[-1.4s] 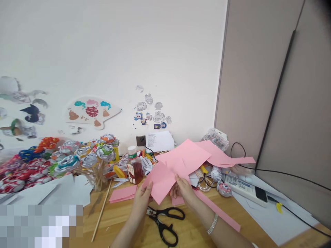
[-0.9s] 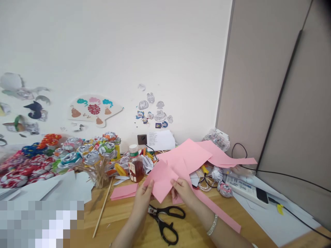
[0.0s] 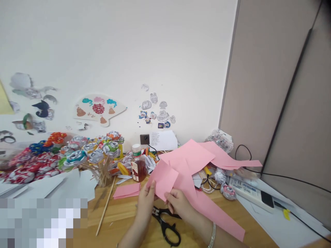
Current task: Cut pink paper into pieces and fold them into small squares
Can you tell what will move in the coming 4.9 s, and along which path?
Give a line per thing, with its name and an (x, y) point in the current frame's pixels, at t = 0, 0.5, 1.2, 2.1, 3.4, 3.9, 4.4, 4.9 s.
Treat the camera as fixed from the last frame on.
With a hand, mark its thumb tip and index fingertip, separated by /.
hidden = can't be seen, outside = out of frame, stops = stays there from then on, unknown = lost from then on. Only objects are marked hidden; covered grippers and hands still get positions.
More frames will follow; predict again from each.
folded pink paper sheet: (163, 180) (163, 178) (163, 181) (170, 194) (167, 205) (164, 196) (163, 193) (162, 191)
left hand: (156, 181)/(158, 184) (157, 181)/(158, 185) (157, 181)/(160, 182) (164, 187)/(164, 192) (161, 185)/(160, 194) (156, 181)/(156, 186) (155, 180)/(155, 184) (153, 180)/(154, 184)
right hand: (164, 192)/(165, 204) (163, 193)/(165, 205) (178, 175)/(176, 189) (176, 178)/(181, 185) (170, 190)/(173, 195) (174, 181)/(174, 185) (174, 181)/(173, 183) (172, 183)/(171, 187)

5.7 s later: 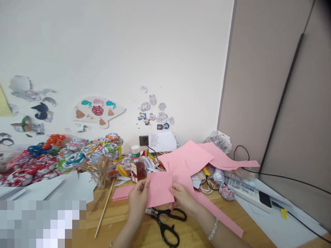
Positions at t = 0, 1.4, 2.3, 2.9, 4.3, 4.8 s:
folded pink paper sheet: (160, 189) (156, 185) (166, 195) (165, 197) (152, 186) (157, 190)
left hand: (150, 180)/(150, 183) (143, 179)/(143, 184) (155, 183)/(156, 189) (155, 183)/(155, 189) (147, 178)/(157, 180) (162, 184)/(154, 175)
right hand: (168, 187)/(166, 192) (166, 193)/(164, 185) (175, 181)/(179, 190) (178, 177)/(182, 188) (164, 201)/(161, 195) (162, 199)/(167, 203)

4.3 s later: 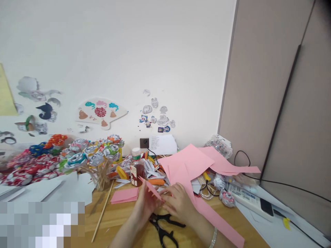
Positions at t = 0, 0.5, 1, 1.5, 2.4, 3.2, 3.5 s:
black scissors: (164, 225) (164, 225) (164, 225) (164, 225) (157, 221) (154, 223) (162, 209)
folded pink paper sheet: (152, 189) (157, 193) (156, 188) (160, 185) (144, 178) (149, 169) (145, 164)
left hand: (148, 181)/(157, 183) (162, 188)/(154, 178) (147, 183)/(147, 176) (150, 187)/(150, 183) (130, 176)/(137, 170) (132, 165)/(140, 161) (128, 163)/(134, 162)
right hand: (164, 205)/(161, 199) (161, 203)/(166, 208) (173, 186)/(179, 195) (181, 177)/(179, 180) (175, 238)/(171, 224) (168, 239)/(161, 222) (166, 234)/(157, 208)

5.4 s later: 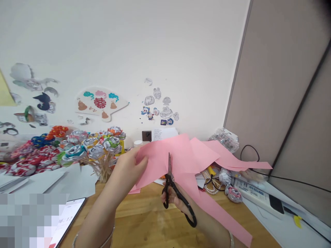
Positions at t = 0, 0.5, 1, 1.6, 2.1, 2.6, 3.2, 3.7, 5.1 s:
left hand: (145, 158)/(149, 156) (146, 157)/(150, 155) (146, 157)/(150, 155) (146, 156)/(149, 153) (146, 156)/(148, 155) (146, 155)/(149, 154) (148, 155)/(148, 156) (152, 156)/(150, 157) (152, 155)/(151, 156)

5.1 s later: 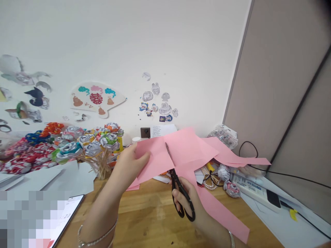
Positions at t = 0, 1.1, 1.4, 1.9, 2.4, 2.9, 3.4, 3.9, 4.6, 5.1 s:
black scissors: (175, 180) (179, 179) (179, 179) (179, 179) (182, 179) (182, 179) (183, 179) (183, 179) (182, 179) (160, 204)
folded pink paper sheet: (158, 156) (160, 160) (160, 160) (159, 159) (162, 163) (162, 163) (163, 165) (164, 165) (161, 165) (141, 162)
left hand: (151, 152)/(150, 153) (154, 154)/(156, 153) (154, 155)/(155, 154) (154, 155)/(155, 153) (158, 157)/(159, 157) (158, 157)/(159, 157) (159, 160)/(162, 158) (159, 160)/(162, 158) (158, 160)/(159, 158) (140, 159)/(139, 157)
right hand: (172, 190)/(173, 188) (174, 188)/(175, 188) (174, 188)/(176, 189) (175, 186)/(174, 186) (177, 185)/(176, 186) (176, 185)/(175, 185) (177, 182)/(177, 187) (178, 183)/(176, 187) (176, 182)/(175, 186) (167, 214)/(162, 209)

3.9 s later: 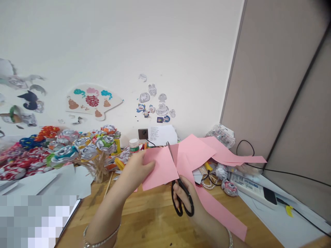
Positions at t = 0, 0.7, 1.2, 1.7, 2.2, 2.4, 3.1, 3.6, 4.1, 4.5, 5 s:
black scissors: (178, 180) (177, 180) (157, 206) (143, 220) (148, 225) stops
folded pink paper sheet: (160, 167) (158, 167) (137, 164) (143, 177) (147, 182) (148, 183) (158, 203) (168, 196) (171, 193) stops
pink paper square: hidden (185, 190) (185, 190) (185, 190) (178, 204) (177, 204) (172, 201) (172, 199) (175, 197) (175, 197) (172, 196)
left hand: (155, 161)/(158, 159) (154, 161)/(156, 160) (136, 161)/(136, 159) (142, 177)/(139, 172) (144, 180)/(144, 175) (144, 178)/(144, 177) (156, 179)/(164, 175) (166, 186)/(169, 181) (164, 186)/(168, 181) (166, 187)/(168, 183) (164, 185)/(166, 181)
right hand: (174, 184)/(173, 188) (173, 183)/(172, 187) (165, 215)/(160, 210) (151, 226)/(147, 220) (178, 189)/(182, 185) (179, 183)/(181, 184) (175, 177)/(179, 182) (175, 176)/(177, 179) (177, 175)/(181, 181) (177, 175)/(181, 181) (174, 180)/(174, 182)

